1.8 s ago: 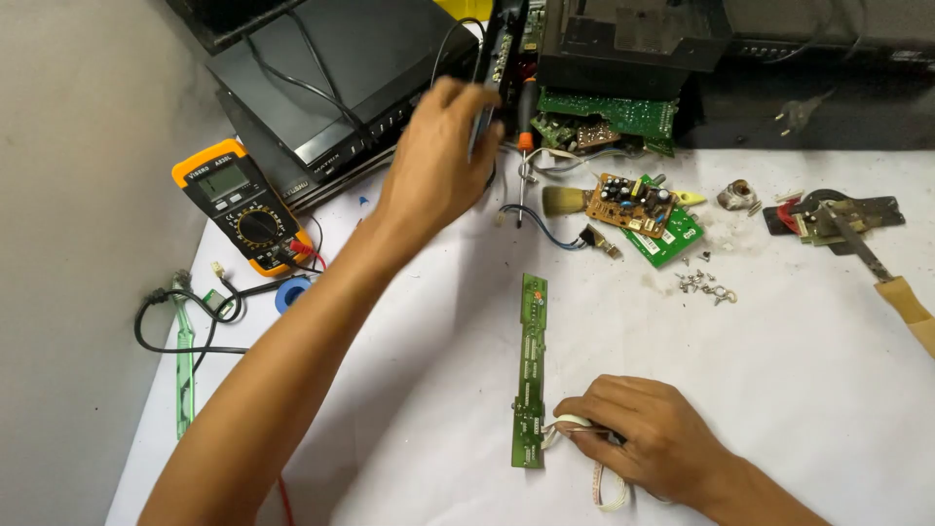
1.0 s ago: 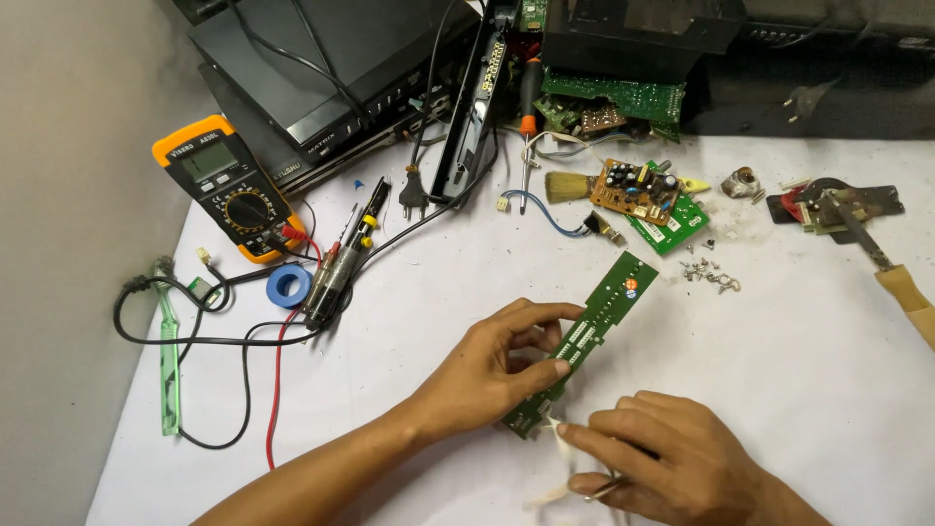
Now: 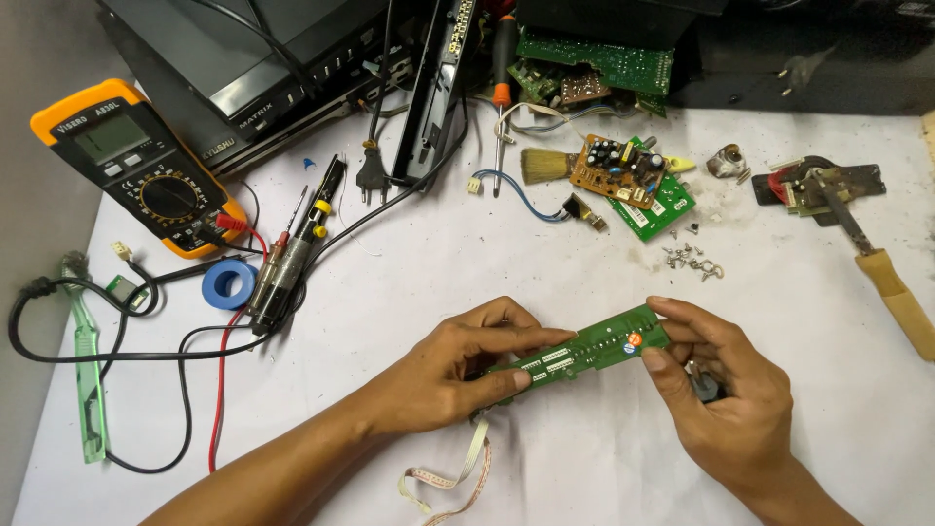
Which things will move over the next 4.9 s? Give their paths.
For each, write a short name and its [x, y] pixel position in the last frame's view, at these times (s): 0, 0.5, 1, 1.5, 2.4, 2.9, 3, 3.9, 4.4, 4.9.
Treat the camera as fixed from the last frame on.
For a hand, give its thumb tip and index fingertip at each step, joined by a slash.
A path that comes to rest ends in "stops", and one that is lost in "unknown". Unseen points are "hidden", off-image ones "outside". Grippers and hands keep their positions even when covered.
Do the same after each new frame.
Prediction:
long green circuit board with ribbon cables: [573, 355] [574, 358] [572, 350] [535, 330] [532, 336] [532, 336] [519, 332] [550, 317] [562, 317] [563, 322]
tester screwdriver with clear handle and red collar: [275, 256] [275, 256] [275, 256] [287, 232] [300, 224] [477, 272] [493, 291] [636, 297] [635, 308] [582, 330]
stubby black screwdriver: [701, 381] [701, 383] [702, 351] [653, 366] [633, 299] [539, 225] stops
left hand: [527, 378]/[571, 335] [530, 377]/[573, 336] [529, 372]/[565, 329] [283, 236]/[255, 241] [295, 198]/[294, 208] [450, 258]/[453, 265] [467, 282]/[469, 281] [485, 308]/[481, 295] [503, 335]/[508, 287] [509, 341]/[515, 297]
right hand: [650, 354]/[661, 304] [650, 357]/[670, 302] [646, 342]/[635, 298] [614, 365]/[611, 329] [610, 316]/[605, 275] [514, 336]/[515, 256] [510, 343]/[510, 287] [671, 293]/[646, 299] [664, 307]/[640, 298] [590, 343]/[601, 317]

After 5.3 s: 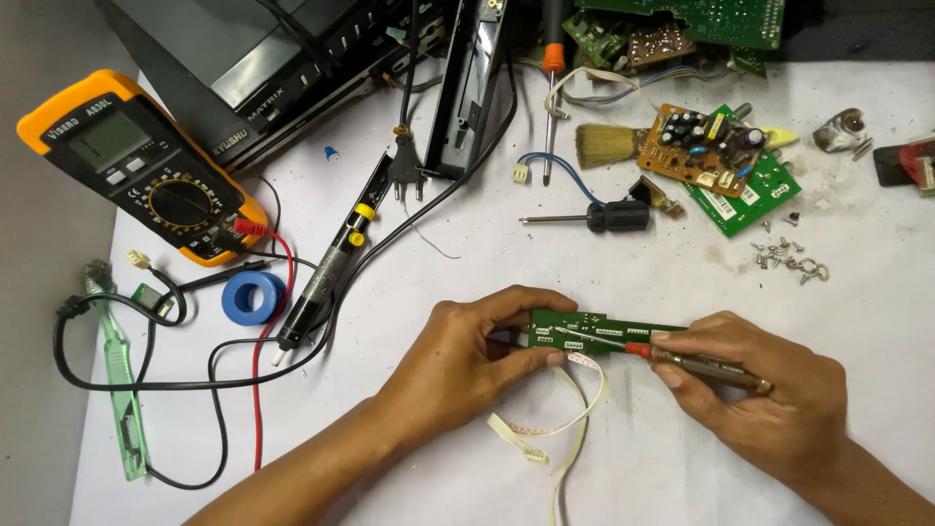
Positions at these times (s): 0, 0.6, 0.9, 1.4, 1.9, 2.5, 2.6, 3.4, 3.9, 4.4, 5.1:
tester screwdriver with clear handle and red collar: [660, 355] [658, 353] [656, 354] [658, 354] [661, 357] [659, 355] [659, 360] [660, 359] [659, 355] [654, 353] [641, 270]
right hand: [661, 369]/[668, 335] [657, 368]/[667, 333] [656, 368]/[664, 336] [658, 367]/[667, 336] [658, 367]/[668, 340] [656, 368]/[668, 338] [656, 369]/[665, 343] [660, 370]/[667, 340] [659, 364]/[669, 337] [654, 365]/[663, 335] [653, 265]/[639, 252]

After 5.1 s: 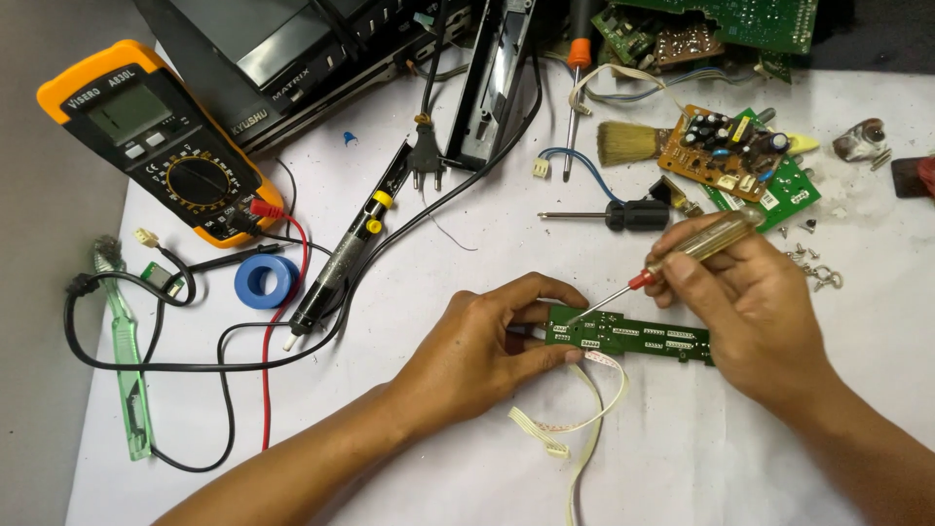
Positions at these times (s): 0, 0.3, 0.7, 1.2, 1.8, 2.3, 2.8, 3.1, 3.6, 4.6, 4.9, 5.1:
long green circuit board with ribbon cables: [644, 336] [644, 335] [643, 335] [645, 336] [646, 337] [646, 336] [646, 339] [653, 338] [663, 353] [654, 357] stops
tester screwdriver with clear handle and red collar: [660, 269] [665, 267] [658, 273] [658, 276] [660, 277] [661, 278] [661, 276] [662, 275] [673, 282] [653, 289] stops
left hand: [581, 359]/[585, 312] [581, 359]/[583, 312] [580, 357]/[584, 313] [584, 358]/[584, 315] [582, 360]/[585, 313] [581, 358]/[584, 312] [579, 359]/[587, 313] [588, 359]/[595, 311] [601, 372]/[605, 327] [587, 375]/[593, 326] stops
right hand: [673, 264]/[658, 251] [674, 259]/[667, 248] [666, 267]/[659, 256] [664, 270]/[660, 256] [666, 272]/[664, 258] [667, 271]/[663, 258] [663, 270]/[662, 256] [668, 270]/[661, 261] [680, 277]/[669, 269] [658, 284]/[653, 272] stops

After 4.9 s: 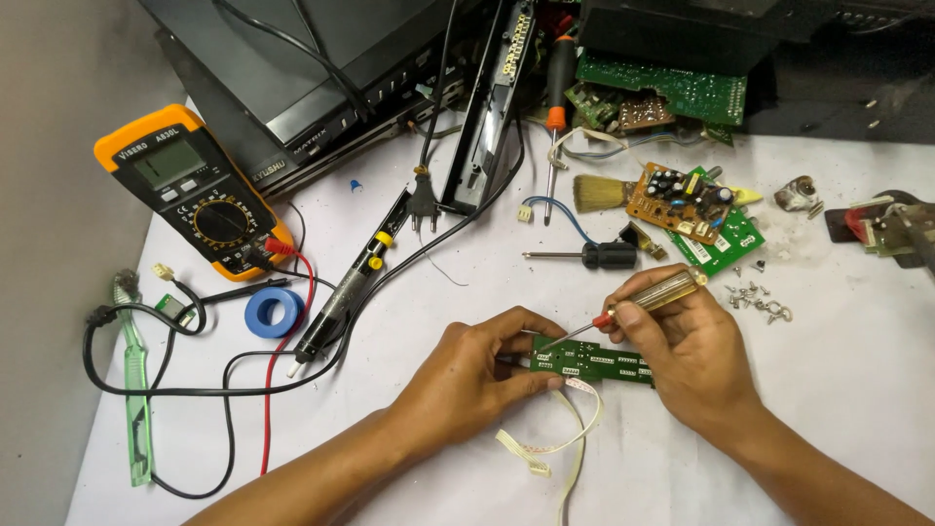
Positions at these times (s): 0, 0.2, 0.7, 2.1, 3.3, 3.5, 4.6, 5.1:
tester screwdriver with clear handle and red collar: [618, 311] [620, 314] [627, 312] [617, 325] [624, 320] [626, 320] [715, 312] [702, 331]
right hand: [621, 306]/[620, 298] [623, 308]/[624, 297] [629, 307]/[632, 294] [618, 324]/[621, 310] [625, 317]/[626, 303] [628, 315]/[630, 301] [737, 301]/[731, 292] [717, 315]/[710, 312]

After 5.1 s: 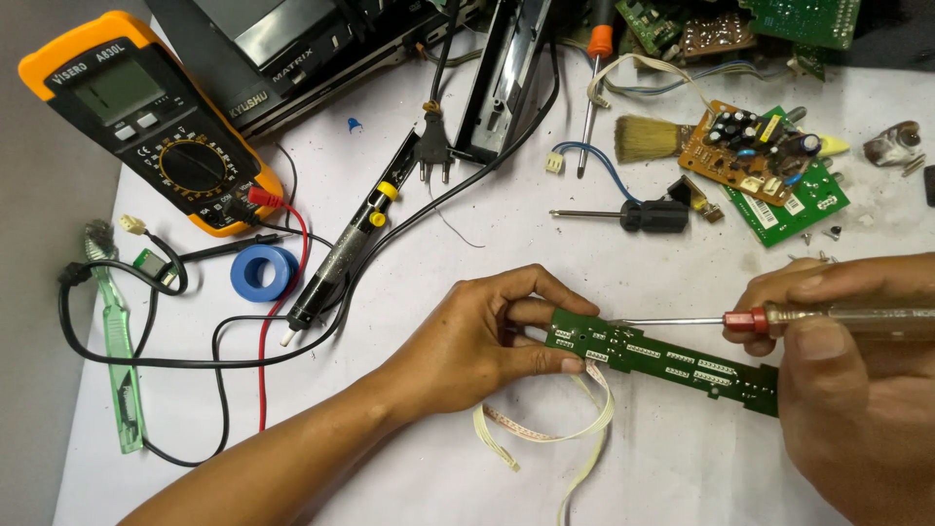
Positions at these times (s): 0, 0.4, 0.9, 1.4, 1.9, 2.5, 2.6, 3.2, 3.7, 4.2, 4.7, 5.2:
long green circuit board with ribbon cables: [666, 361] [669, 354] [675, 346] [666, 337] stops
tester screwdriver with clear handle and red collar: [782, 320] [793, 344] [732, 364] [724, 368] [704, 372] [706, 368] [708, 370] [710, 365] [705, 363] [720, 357] [719, 359] [713, 359]
left hand: [580, 370]/[593, 319] [584, 363]/[590, 313] [588, 358]/[602, 308] [587, 343]/[595, 288] [585, 341]/[592, 292] stops
right hand: [810, 303]/[792, 296] [794, 340]/[827, 313] [730, 367]/[736, 340] [719, 377]/[732, 350] [688, 378]/[709, 356] [692, 375]/[709, 353] [694, 377]/[715, 355] [700, 369]/[718, 346] [697, 372]/[713, 344] [711, 362]/[724, 342] [711, 361]/[724, 343] [703, 366]/[717, 344]

